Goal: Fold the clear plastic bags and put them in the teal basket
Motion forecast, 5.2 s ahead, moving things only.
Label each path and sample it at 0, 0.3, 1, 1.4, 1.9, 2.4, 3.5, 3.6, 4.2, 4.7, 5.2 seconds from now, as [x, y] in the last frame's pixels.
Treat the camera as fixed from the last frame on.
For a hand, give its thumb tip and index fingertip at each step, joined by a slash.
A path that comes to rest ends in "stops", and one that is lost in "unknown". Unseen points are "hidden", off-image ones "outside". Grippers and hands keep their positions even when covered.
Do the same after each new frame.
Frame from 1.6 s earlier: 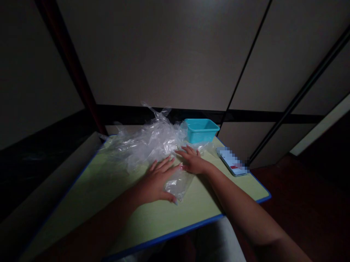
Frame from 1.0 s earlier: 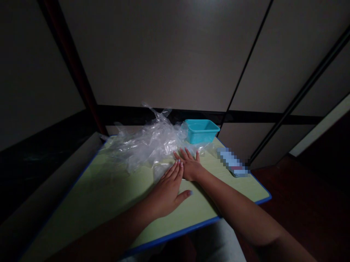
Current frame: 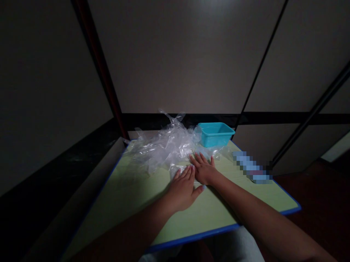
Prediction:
folded clear plastic bag: [185, 177] [185, 176] [184, 174] [186, 173] [183, 171] [182, 172] [186, 172] [185, 172] [183, 171] [187, 170] [184, 171]
left hand: [203, 187]/[196, 169] [203, 188]/[193, 170] [188, 184]/[177, 169] [178, 174]/[182, 165] [181, 180]/[177, 165] [181, 178]/[175, 163] [180, 173]/[185, 162] [180, 175]/[184, 165] [179, 179]/[174, 162] unknown
right hand: [192, 168]/[190, 156] [192, 168]/[190, 156] [191, 167]/[190, 156] [192, 166]/[189, 155] [194, 161]/[194, 151] [185, 177]/[182, 163] [188, 173]/[183, 161] [188, 173]/[184, 162] [190, 177]/[188, 160] [197, 176]/[193, 157] [186, 179]/[180, 164]

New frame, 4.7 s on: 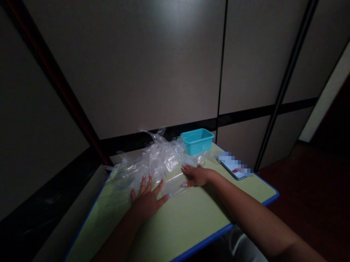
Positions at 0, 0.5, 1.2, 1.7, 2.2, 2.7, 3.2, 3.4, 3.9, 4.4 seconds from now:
right hand: [184, 188]/[180, 169] [173, 194]/[166, 180] [185, 180]/[182, 168] [171, 196]/[162, 182] [173, 193]/[167, 179] [177, 190]/[172, 176] [183, 179]/[179, 165] [174, 188]/[170, 174] [177, 187]/[176, 172] [182, 179]/[183, 165]

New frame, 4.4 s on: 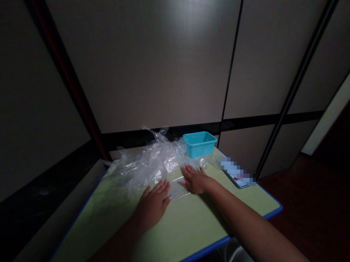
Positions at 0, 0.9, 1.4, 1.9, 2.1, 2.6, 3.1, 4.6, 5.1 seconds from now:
folded clear plastic bag: [176, 188] [169, 188] [167, 187] [169, 187] [169, 187] [176, 188] [175, 188] [170, 189] [174, 187]
left hand: [168, 198]/[171, 185] [168, 192]/[170, 171] [167, 192]/[165, 172] [169, 191]/[167, 171] [169, 191]/[167, 172] [166, 186]/[165, 171] [159, 180]/[160, 176] [168, 197]/[167, 185] [168, 199]/[165, 185]
right hand: [181, 182]/[183, 167] [173, 192]/[166, 174] [167, 198]/[174, 198] [171, 188]/[177, 200] [171, 188]/[178, 200] [181, 166]/[184, 179] [179, 171]/[183, 178] [174, 194]/[169, 180] [184, 194]/[183, 170]

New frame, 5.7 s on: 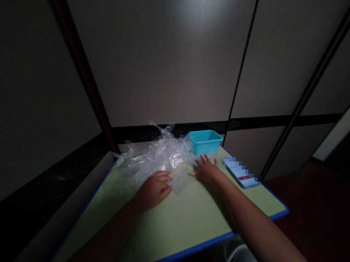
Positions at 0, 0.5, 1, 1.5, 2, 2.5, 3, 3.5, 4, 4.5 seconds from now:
folded clear plastic bag: [180, 180] [183, 180] [179, 173] [179, 174] [185, 186] [184, 189] stops
left hand: [171, 188]/[171, 194] [174, 198]/[181, 193] [171, 175]/[175, 174] [164, 171]/[166, 170] [176, 187]/[174, 193] [171, 184]/[171, 183] [177, 190]/[178, 179] [178, 191]/[180, 179] stops
right hand: [192, 174]/[195, 160] [192, 171]/[192, 164] [185, 178]/[184, 177] [187, 167]/[189, 168] [188, 167]/[191, 171] [194, 167]/[193, 168] [192, 180]/[194, 176] [195, 180]/[195, 177] [195, 177]/[194, 177] [193, 173]/[193, 174]

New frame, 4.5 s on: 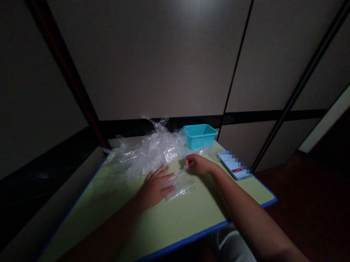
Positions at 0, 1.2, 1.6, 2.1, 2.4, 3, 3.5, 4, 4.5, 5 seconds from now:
left hand: [173, 187]/[175, 175] [171, 188]/[174, 176] [171, 184]/[175, 176] [176, 199]/[180, 178] [177, 200]/[180, 178] [176, 199]/[180, 176] [175, 194]/[182, 178] [174, 197]/[181, 178] stops
right hand: [187, 167]/[187, 168] [188, 171]/[189, 170] [187, 170]/[187, 170] [192, 192]/[191, 185] [191, 190]/[188, 182] [190, 183]/[188, 181] [189, 178]/[187, 175] [191, 187]/[185, 177] [191, 180]/[186, 179] [191, 186]/[188, 179]

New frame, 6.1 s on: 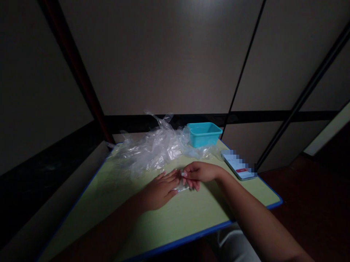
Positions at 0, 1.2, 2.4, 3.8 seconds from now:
folded clear plastic bag: [183, 183] [172, 182] [183, 182] [183, 181]
left hand: [176, 192]/[184, 180] [158, 166]/[157, 153] [172, 184]/[179, 173] [174, 184]/[175, 170]
right hand: [181, 177]/[186, 184] [168, 185]/[165, 168] [189, 160]/[188, 160] [189, 171]/[189, 168]

